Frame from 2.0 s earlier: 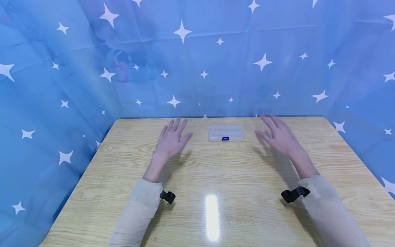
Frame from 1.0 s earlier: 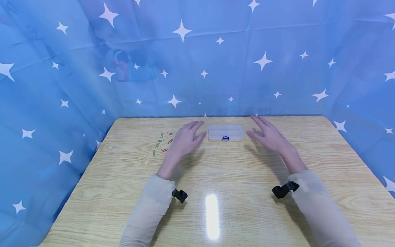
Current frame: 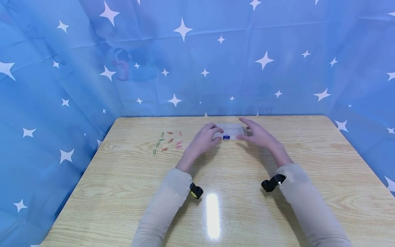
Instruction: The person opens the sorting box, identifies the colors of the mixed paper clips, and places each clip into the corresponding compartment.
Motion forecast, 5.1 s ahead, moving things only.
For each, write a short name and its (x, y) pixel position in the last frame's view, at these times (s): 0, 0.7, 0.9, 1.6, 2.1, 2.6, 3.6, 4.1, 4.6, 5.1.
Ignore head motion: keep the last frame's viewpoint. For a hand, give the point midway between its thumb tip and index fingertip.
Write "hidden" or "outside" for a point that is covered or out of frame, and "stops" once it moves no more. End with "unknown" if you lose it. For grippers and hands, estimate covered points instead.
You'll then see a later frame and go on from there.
left hand: (227, 136) (228, 137) (228, 136) (228, 136) (228, 135) (224, 131) (220, 124) (216, 121) stops

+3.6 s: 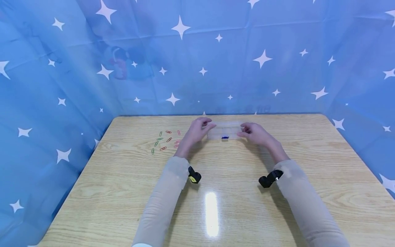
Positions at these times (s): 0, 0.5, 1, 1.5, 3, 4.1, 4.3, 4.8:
left hand: (218, 122) (215, 120) (213, 119) (212, 121) (210, 123) (199, 131) (196, 134) (186, 141)

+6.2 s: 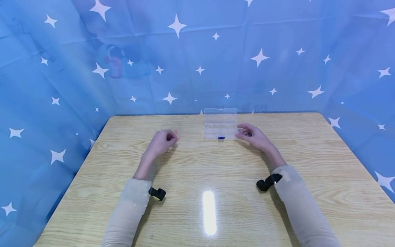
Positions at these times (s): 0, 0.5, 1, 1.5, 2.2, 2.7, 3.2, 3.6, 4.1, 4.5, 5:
pink paper clip: (178, 139) (190, 133) (202, 129) (208, 130) (208, 133) stops
left hand: (182, 140) (193, 134) (205, 131) (212, 131) (211, 131) (202, 127) (192, 130) (185, 134) (180, 140) (178, 142) (180, 137)

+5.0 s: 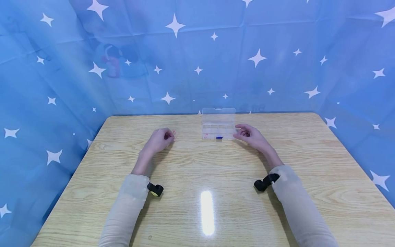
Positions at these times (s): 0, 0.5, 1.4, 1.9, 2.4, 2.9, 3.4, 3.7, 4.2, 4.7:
pink paper clip: (175, 138) (183, 133) (203, 131) (206, 132) (208, 134) (208, 134) hidden hidden hidden hidden
left hand: (178, 137) (187, 133) (207, 132) (210, 132) (209, 131) (199, 128) (187, 124) (180, 124) (178, 129) (178, 132)

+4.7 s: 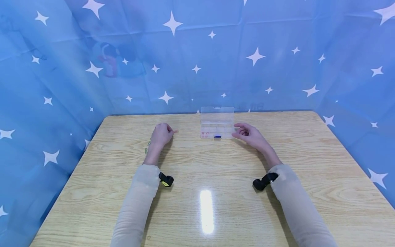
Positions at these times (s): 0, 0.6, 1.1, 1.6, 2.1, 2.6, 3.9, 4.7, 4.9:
pink paper clip: (175, 131) (180, 128) (190, 125) (201, 128) (204, 133) (204, 136) hidden hidden hidden
left hand: (176, 132) (182, 128) (192, 126) (203, 129) (207, 131) (205, 131) (173, 138) (161, 148) (160, 147)

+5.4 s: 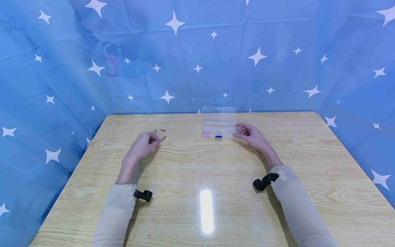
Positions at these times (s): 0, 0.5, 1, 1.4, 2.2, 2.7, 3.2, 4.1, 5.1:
red paper clip: (161, 141) (172, 135) (185, 129) (196, 128) (212, 128) (215, 130) (214, 132) (212, 135) (212, 135)
left hand: (164, 141) (175, 136) (189, 130) (199, 129) (215, 129) (218, 130) (219, 129) (202, 131) (175, 132)

